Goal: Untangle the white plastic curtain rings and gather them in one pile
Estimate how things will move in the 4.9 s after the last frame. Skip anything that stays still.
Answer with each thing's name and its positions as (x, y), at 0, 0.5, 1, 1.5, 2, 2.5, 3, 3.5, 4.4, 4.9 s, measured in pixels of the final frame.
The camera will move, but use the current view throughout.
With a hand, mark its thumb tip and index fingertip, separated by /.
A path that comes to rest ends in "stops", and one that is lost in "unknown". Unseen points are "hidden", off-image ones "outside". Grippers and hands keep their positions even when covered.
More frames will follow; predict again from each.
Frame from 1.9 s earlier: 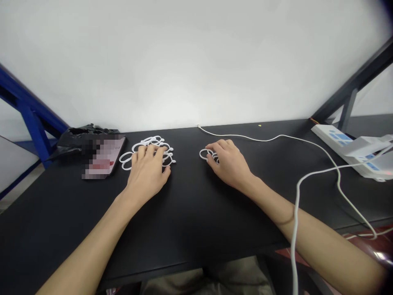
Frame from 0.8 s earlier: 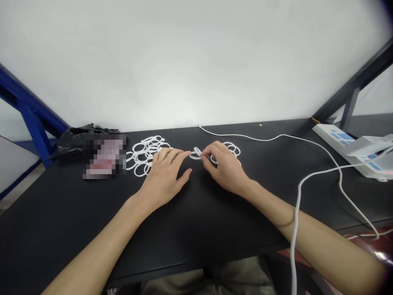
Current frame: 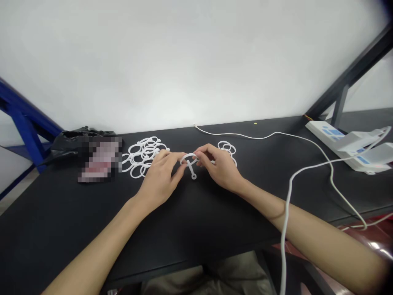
white plastic curtain ring: (189, 158) (182, 157) (179, 153) (185, 156) (189, 160) (185, 165) (184, 166) (181, 162) (171, 153) hidden
white plastic curtain ring: (192, 168) (187, 167) (198, 162) stops
left hand: (184, 164)/(187, 159) (183, 158)/(182, 155) (177, 153)/(175, 151) (180, 158)/(179, 154) (182, 163)/(185, 163) (191, 168)/(188, 155) (190, 169)/(186, 157) (186, 165)/(183, 154) (169, 156)/(168, 144) (182, 164)/(187, 151)
right hand: (197, 153)/(195, 156) (188, 178)/(185, 151) (194, 168)/(192, 156) (197, 155)/(188, 152) (197, 153)/(191, 152) (195, 160)/(189, 160) (195, 162)/(188, 161) (195, 162)/(188, 153) (195, 163)/(194, 156) (199, 169)/(200, 168)

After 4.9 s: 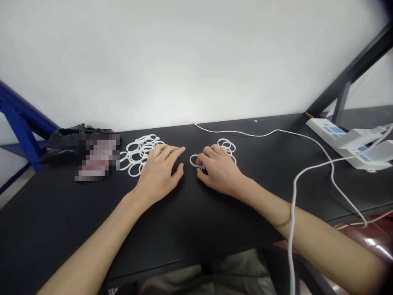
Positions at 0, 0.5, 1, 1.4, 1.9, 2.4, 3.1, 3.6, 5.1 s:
white plastic curtain ring: (196, 161) (186, 157) (186, 161) (183, 163) (184, 164) (186, 165) (159, 148) hidden hidden
white plastic curtain ring: hidden hidden hidden hidden hidden hidden hidden (212, 153) (194, 154)
left hand: (181, 162)/(186, 149) (186, 165)/(187, 147) (190, 167)/(188, 146) (190, 168)/(189, 152) (191, 169)/(187, 156) (194, 171)/(188, 158) (168, 151)/(162, 142) (172, 147)/(167, 142) (188, 164)/(190, 156)
right hand: (199, 167)/(200, 166) (195, 162)/(191, 160) (195, 156)/(193, 157) (194, 158)/(191, 159) (193, 162)/(186, 157) (195, 163)/(190, 162) (206, 147)/(205, 140) (209, 147)/(209, 143) (200, 159)/(198, 161)

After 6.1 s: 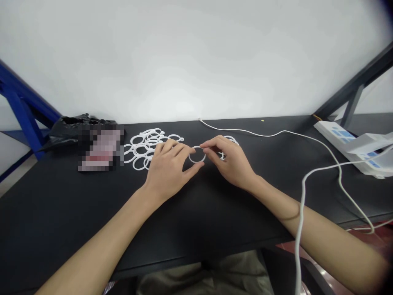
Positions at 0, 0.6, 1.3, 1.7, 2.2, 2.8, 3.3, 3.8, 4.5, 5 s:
white plastic curtain ring: (196, 154) (191, 156) (193, 157) (193, 158) (194, 158) (191, 153) (142, 142) hidden hidden hidden
white plastic curtain ring: hidden hidden hidden hidden hidden hidden hidden (221, 147) (220, 148) (212, 144)
white plastic curtain ring: hidden hidden hidden hidden hidden hidden (217, 156) (217, 156) (217, 156) (211, 168)
white plastic curtain ring: hidden hidden hidden hidden hidden hidden hidden hidden (224, 159) (213, 157)
left hand: (200, 161)/(194, 154) (188, 148)/(192, 154) (201, 162)/(198, 149) (201, 162)/(198, 150) (201, 162)/(199, 150) (196, 157)/(192, 146) (150, 141)/(141, 136) (153, 140)/(151, 132) (186, 156)/(190, 151) (195, 160)/(196, 156)
right hand: (206, 150)/(201, 148) (202, 164)/(195, 153) (205, 154)/(197, 154) (206, 153)/(199, 154) (206, 153)/(200, 155) (206, 152)/(198, 146) (219, 142)/(218, 138) (225, 139)/(220, 140) (223, 141)/(218, 143) (220, 137)/(215, 136)

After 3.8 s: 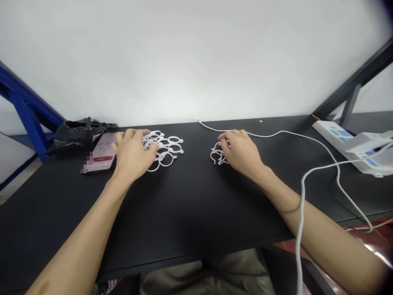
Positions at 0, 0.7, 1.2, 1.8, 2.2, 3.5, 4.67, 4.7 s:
white plastic curtain ring: (220, 147) (219, 148) (211, 145) (199, 151) (202, 152) (195, 157) stops
white plastic curtain ring: (217, 156) (217, 156) (209, 168) (210, 170) (201, 168) stops
white plastic curtain ring: hidden (223, 160) (211, 158) (205, 163) (201, 160) (200, 164) stops
left hand: (153, 142)/(151, 134) (185, 157)/(189, 152) (194, 161)/(195, 157) (205, 164)/(198, 167) (200, 157)/(197, 164) (191, 152)/(195, 151) (200, 162)/(195, 151) (200, 161)/(195, 151)
right hand: (223, 140)/(219, 141) (221, 142)/(217, 144) (218, 138)/(213, 138) (207, 150)/(204, 147) (209, 147)/(205, 148) (203, 156)/(200, 147) (204, 155)/(197, 153) (204, 155)/(197, 153)

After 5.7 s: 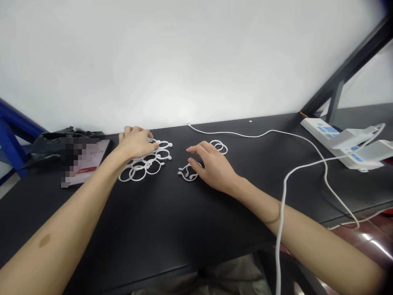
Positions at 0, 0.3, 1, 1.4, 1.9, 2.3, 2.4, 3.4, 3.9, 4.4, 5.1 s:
white plastic curtain ring: (189, 173) (189, 173) (189, 173) (188, 175) (184, 168) (181, 169) (180, 169) (182, 168) (176, 168) (174, 165) (144, 159)
left hand: (157, 144)/(153, 140) (154, 141)/(152, 139) (173, 171)/(181, 167) (179, 174)/(181, 172) (174, 172)/(174, 172) (173, 169)/(174, 168) (173, 168)/(174, 167) (186, 174)/(182, 160) (185, 174)/(177, 161) (179, 169)/(172, 157) (152, 156)/(146, 147)
right hand: (190, 159)/(187, 151) (191, 159)/(188, 152) (188, 167)/(186, 167) (192, 163)/(186, 163) (201, 158)/(196, 157) (194, 159)/(185, 153) (189, 164)/(180, 156) (183, 165)/(185, 165) (187, 166)/(181, 164) (186, 162)/(179, 156) (191, 158)/(188, 150)

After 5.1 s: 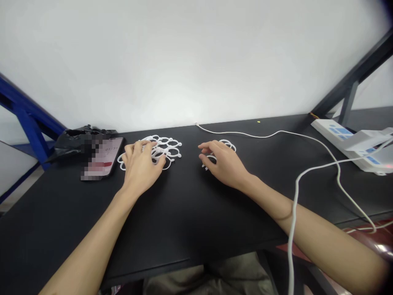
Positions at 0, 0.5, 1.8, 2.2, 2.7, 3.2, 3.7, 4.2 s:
white plastic curtain ring: (210, 161) (210, 161) (192, 166) (190, 165) (189, 164) (177, 154) (171, 156) (173, 158)
left hand: (165, 154)/(159, 145) (173, 156)/(172, 146) (195, 173)/(191, 159) (196, 172)/(189, 159) (194, 171)/(190, 159) (183, 159)/(176, 150) (176, 161)/(175, 150) (175, 162)/(175, 150)
right hand: (203, 156)/(199, 149) (213, 157)/(206, 149) (201, 155)/(199, 157) (200, 164)/(191, 159) (200, 162)/(193, 162) (203, 155)/(198, 142) (213, 148)/(216, 140) (231, 138)/(223, 136)

